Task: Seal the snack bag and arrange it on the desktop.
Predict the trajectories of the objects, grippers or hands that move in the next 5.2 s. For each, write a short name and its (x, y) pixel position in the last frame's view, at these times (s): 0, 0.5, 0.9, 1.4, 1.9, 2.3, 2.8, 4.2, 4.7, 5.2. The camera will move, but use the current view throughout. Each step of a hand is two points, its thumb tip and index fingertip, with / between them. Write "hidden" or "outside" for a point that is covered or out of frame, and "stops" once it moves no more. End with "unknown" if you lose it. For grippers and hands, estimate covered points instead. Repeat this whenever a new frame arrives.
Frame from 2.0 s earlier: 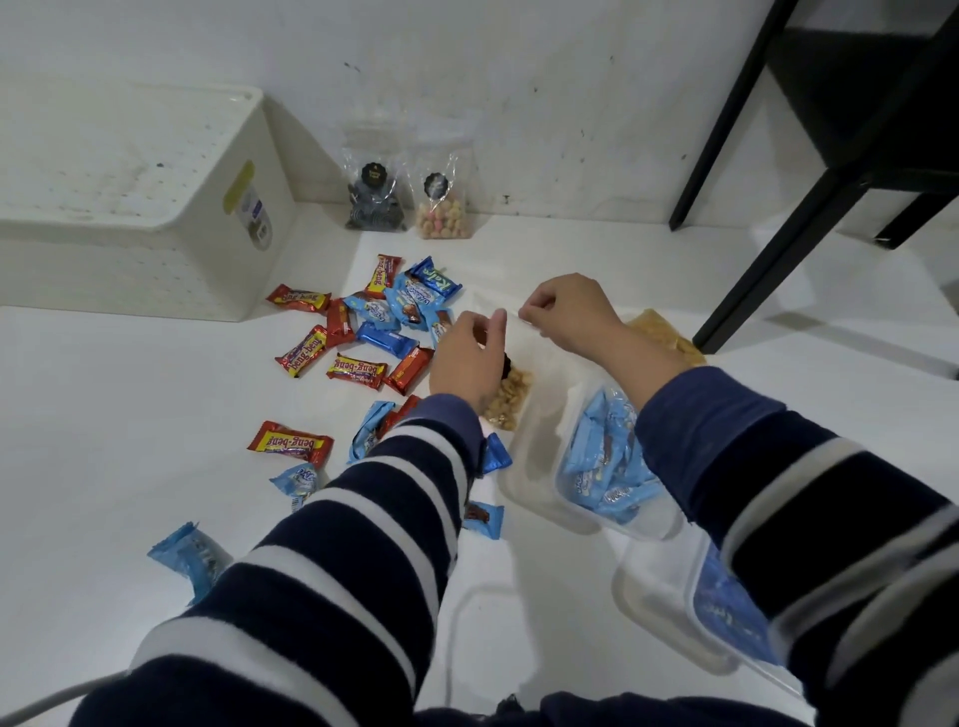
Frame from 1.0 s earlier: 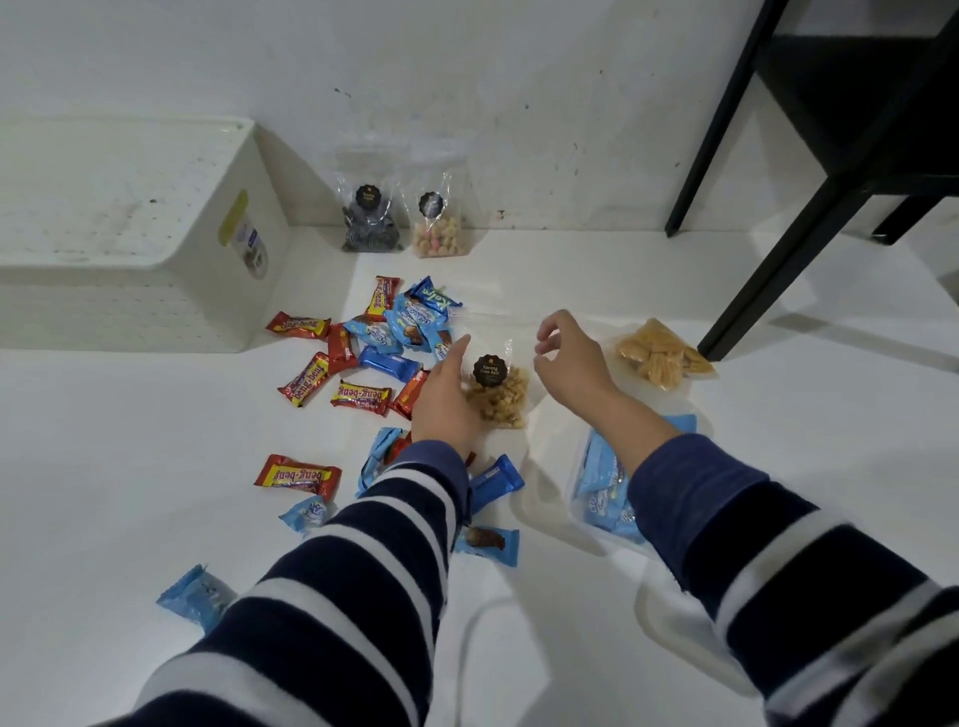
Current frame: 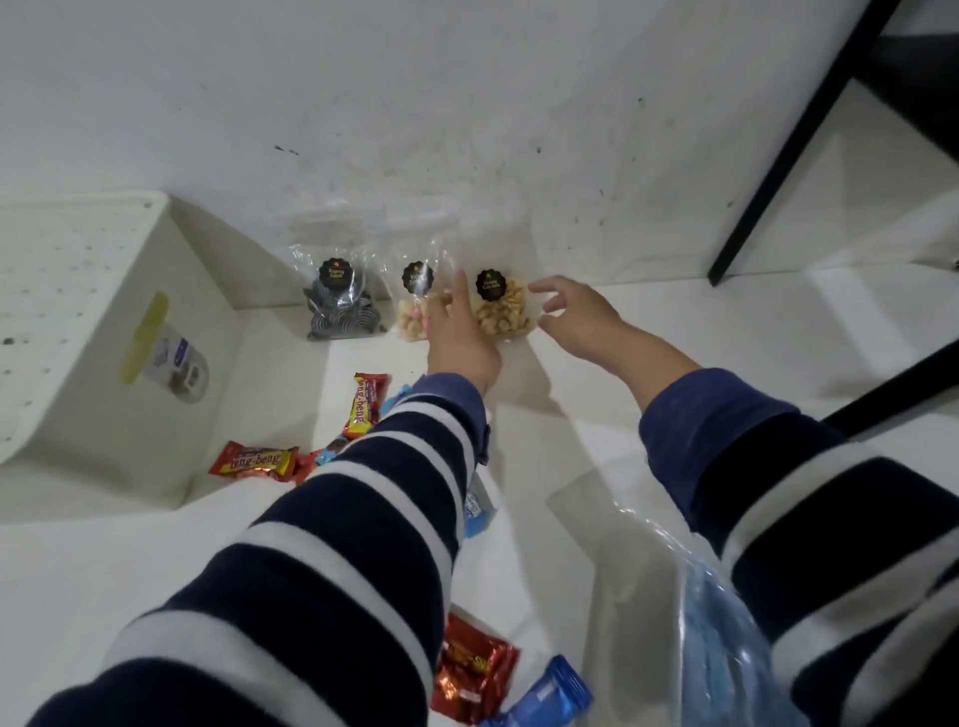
clear bag of orange snack sticks: (749, 460) (749, 460) (808, 479) (601, 475) (585, 492) (580, 487) (582, 494) (588, 501) stops
left hand: (478, 343)/(459, 268) (605, 503)/(599, 441) (609, 557)/(599, 499) (663, 550)/(540, 409) (623, 545)/(517, 424) (592, 552)/(542, 436) (591, 560)/(545, 441) (601, 574)/(558, 450) (604, 579)/(569, 454) (604, 578)/(569, 454)
right hand: (544, 314)/(529, 284) (637, 529)/(659, 466) (755, 478)/(730, 475) (682, 405)/(681, 433) (677, 448)/(670, 429) (706, 465)/(703, 448) (697, 460)/(691, 451) (646, 412)/(640, 430) (650, 404)/(627, 404) (644, 410)/(634, 396)

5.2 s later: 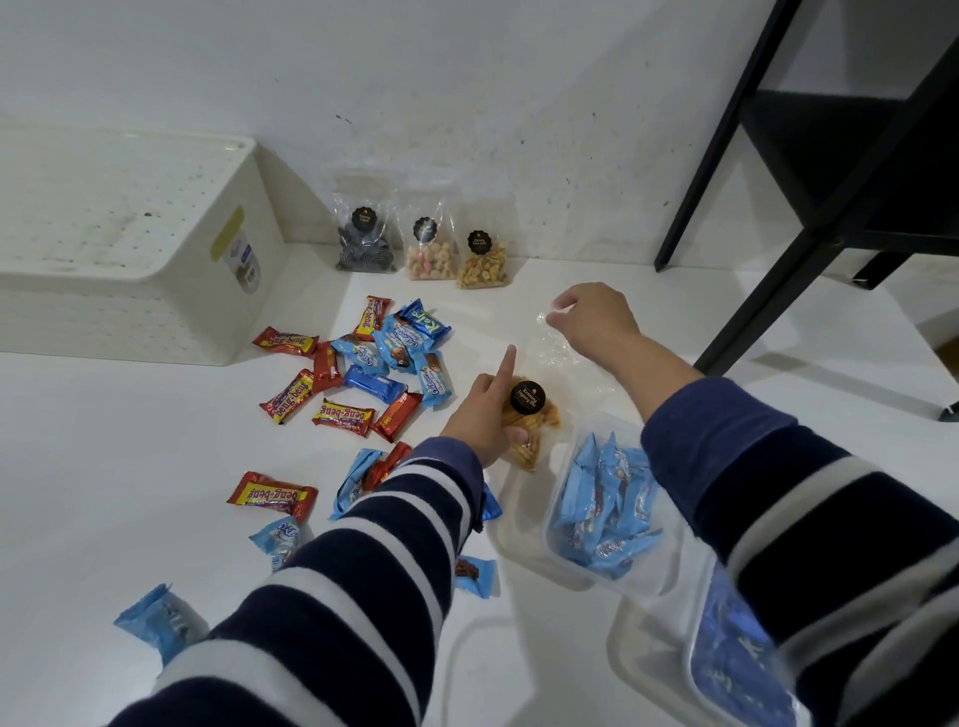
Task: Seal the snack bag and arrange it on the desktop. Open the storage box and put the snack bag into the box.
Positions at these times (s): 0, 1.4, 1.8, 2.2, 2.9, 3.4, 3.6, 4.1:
clear bag of orange snack sticks: (529, 403) (524, 400) (519, 369) (551, 271) (547, 253) stops
white perforated box lid: (105, 202) (105, 202) (105, 202) (105, 202) (105, 202) (105, 202) (105, 202) (155, 205)
left hand: (521, 431)/(509, 344) (534, 373)/(511, 339) (527, 381)/(492, 311) (546, 282)/(526, 221) (514, 275)/(517, 237) (230, 268)/(238, 245) outside/(17, 246) outside
right hand: (560, 314)/(559, 310) (577, 329)/(563, 338) (553, 361)/(562, 304) (566, 264)/(569, 213) (555, 251)/(550, 233) (313, 256)/(321, 232) (129, 257)/(143, 219) (40, 261)/(90, 219)

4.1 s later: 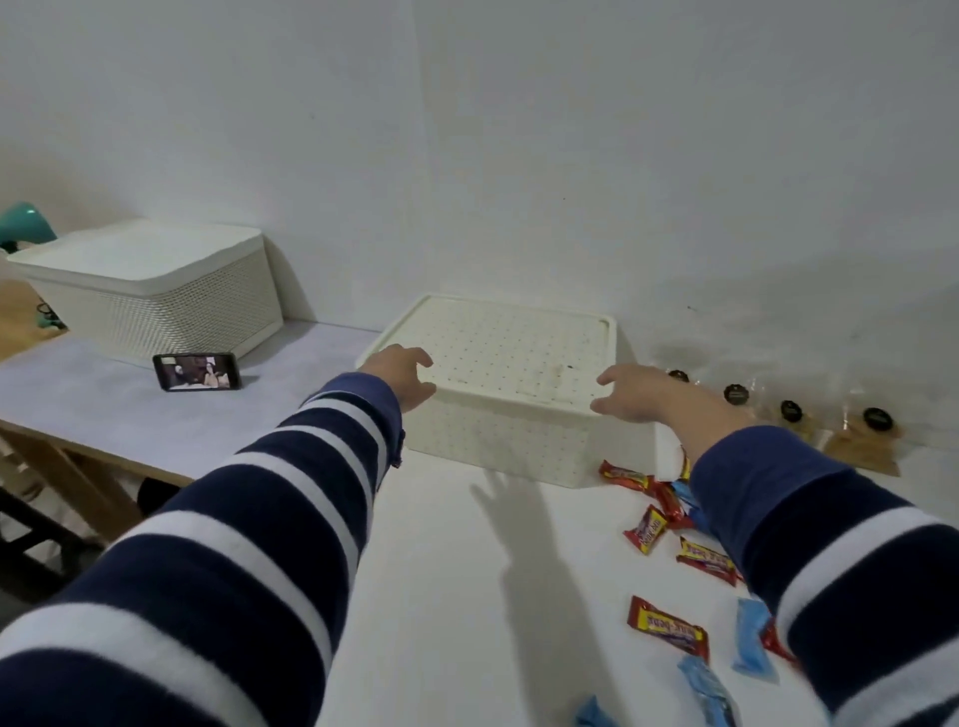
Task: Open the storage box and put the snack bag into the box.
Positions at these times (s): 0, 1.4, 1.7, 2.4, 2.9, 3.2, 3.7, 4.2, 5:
clear bag of dark snacks: (677, 378) (677, 378) (677, 378) (677, 378) (677, 378) (677, 378) (678, 395) (674, 400) (590, 297)
clear bag of pink and yellow snacks: (734, 400) (734, 400) (734, 400) (734, 400) (734, 400) (734, 400) (732, 410) (719, 417) (657, 311)
white perforated box lid: (502, 352) (506, 424) (473, 531) (433, 576) (484, 558) stops
left hand: (431, 383)/(427, 362) (387, 377)/(364, 346) (329, 497)/(314, 460) (315, 534)/(309, 503) (485, 519)/(487, 502) (664, 488)/(667, 474) (679, 396)/(667, 372) (664, 401)/(662, 359) (556, 295)/(566, 250)
right hand: (594, 402)/(600, 375) (524, 411)/(596, 378) (480, 540)/(555, 495) (472, 568)/(513, 535) (606, 557)/(637, 537) (730, 515)/(750, 505) (751, 415)/(754, 389) (756, 422)/(758, 374) (686, 316)/(701, 253)

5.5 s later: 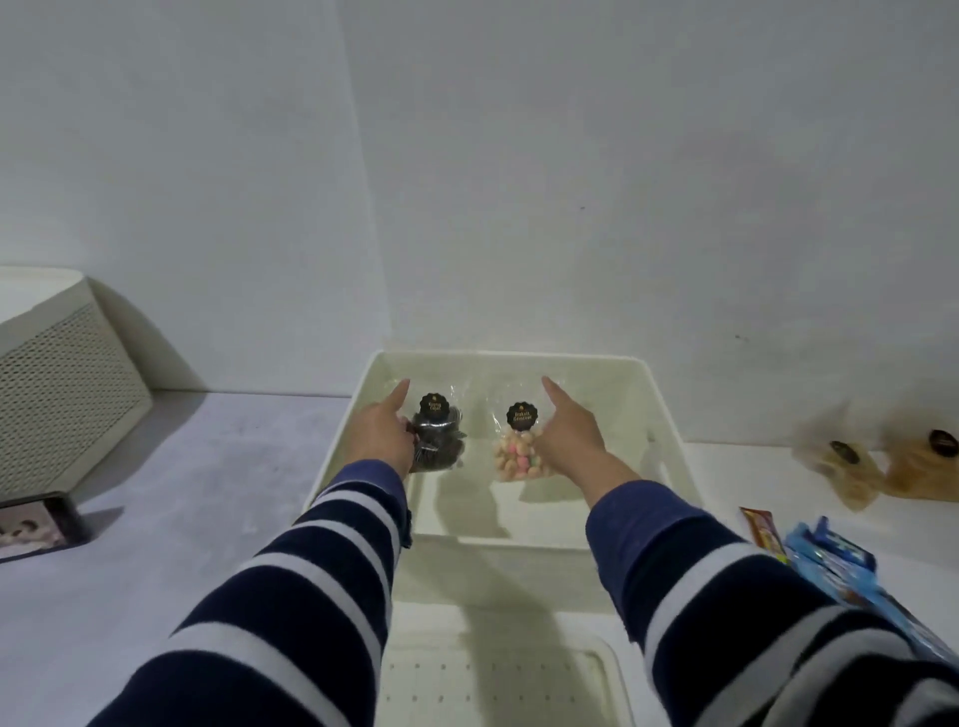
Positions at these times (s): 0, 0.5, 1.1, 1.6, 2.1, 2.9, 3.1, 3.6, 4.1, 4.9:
clear bag of small tan snacks: (848, 469) (848, 469) (848, 469) (848, 469) (850, 465) (788, 438) (740, 412) (529, 425) (526, 426) (548, 440)
clear bag of orange snack sticks: (928, 462) (928, 462) (928, 462) (928, 462) (933, 459) (896, 439) (852, 418) (639, 410) (579, 423) (598, 442)
clear bag of pink and yellow snacks: (520, 439) (478, 447) (484, 450) stops
left hand: (390, 429)/(405, 375) (407, 450)/(406, 398) (586, 431)/(591, 407) (836, 490)/(838, 470) (873, 471)/(828, 422) (782, 454)/(773, 393) (720, 433)/(715, 364) (501, 442)/(502, 373) (495, 428)/(510, 385) (576, 455)/(574, 431)
right hand: (553, 443)/(546, 374) (497, 452)/(498, 397) (675, 434)/(658, 403) (954, 516)/(928, 493) (940, 455)/outside (901, 447)/(925, 380) (853, 426)/(886, 346) (627, 416)/(670, 332) (577, 420)/(609, 370) (654, 434)/(642, 396)

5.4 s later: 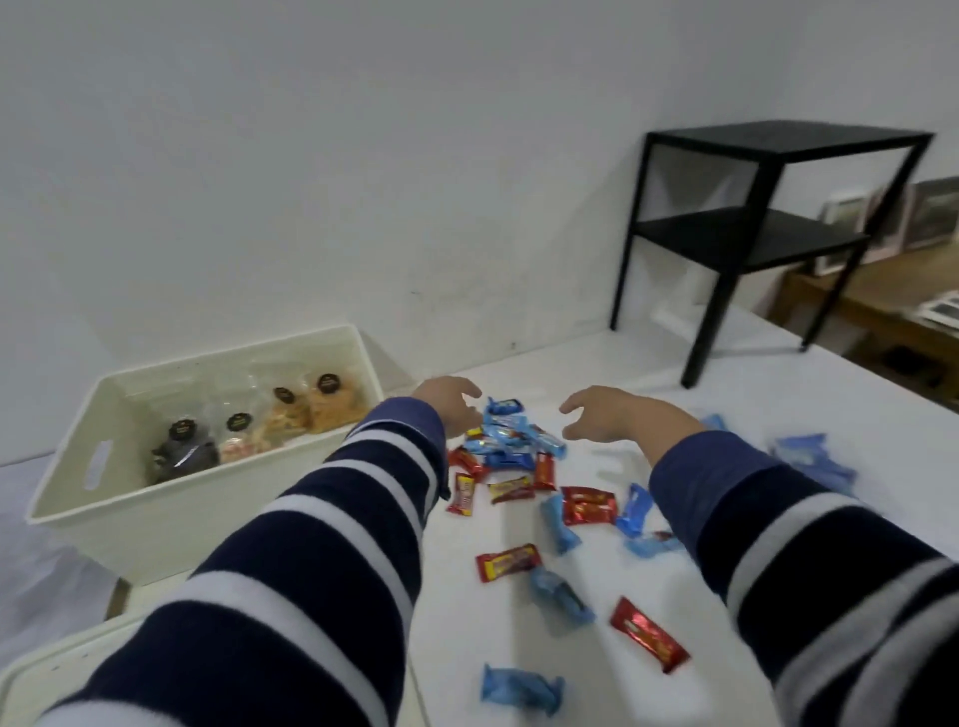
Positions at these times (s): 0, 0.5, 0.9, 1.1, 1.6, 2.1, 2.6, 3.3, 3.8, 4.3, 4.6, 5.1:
clear tub of light blue candies: (713, 424) (713, 424) (729, 450) (719, 451) (719, 450) (731, 475) (734, 476) (638, 520) (366, 521) (282, 406) (299, 432) hidden
clear tub of dark blue candies: (812, 462) (812, 462) (831, 474) (823, 476) (809, 435) (720, 434) (718, 433) (599, 457) (333, 434) (260, 340) (286, 389) (311, 428)
left hand: (481, 412)/(477, 394) (702, 457)/(685, 439) (717, 453)/(693, 430) (709, 458)/(684, 428) (712, 455)/(684, 433) (715, 429)/(678, 408) (713, 430)/(676, 407) (603, 472)/(557, 441) (296, 461)/(244, 423) (219, 349)/(179, 318) (257, 394)/(229, 372) (296, 445)/(286, 433)
right hand: (564, 430)/(562, 403) (822, 460)/(802, 436) (867, 483)/(852, 461) (868, 491)/(846, 467) (865, 448)/(846, 423) (769, 437)/(753, 417) (746, 425)/(743, 399) (638, 452)/(622, 402) (359, 430)/(365, 366) (273, 330)/(285, 289) (297, 378)/(308, 347) (329, 434)/(333, 403)

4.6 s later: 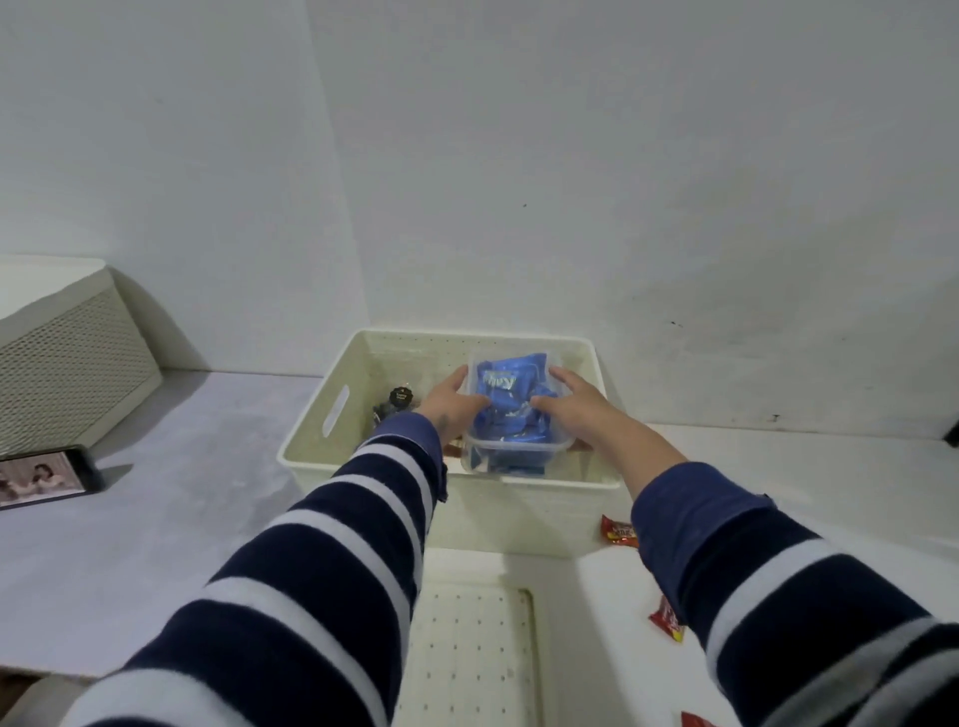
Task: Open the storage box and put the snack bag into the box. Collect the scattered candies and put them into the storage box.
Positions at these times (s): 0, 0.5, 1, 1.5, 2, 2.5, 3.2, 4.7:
clear tub of dark blue candies: (512, 402) (519, 447) (542, 437) stops
handful of light blue and red-yellow candies: outside outside outside outside outside outside (731, 653) (704, 623)
handful of red and blue candies: outside outside outside outside outside outside (906, 686) (843, 655)
left hand: (487, 402)/(465, 366) (503, 464)/(493, 442) (523, 451)/(516, 446) (693, 547)/(687, 502) outside outside outside/(766, 618) (731, 669)/(720, 626)
right hand: (533, 400)/(549, 363) (541, 467)/(549, 428) (558, 416)/(553, 397) (770, 613)/(766, 567) outside outside outside/(828, 628) (802, 655)/(807, 604)

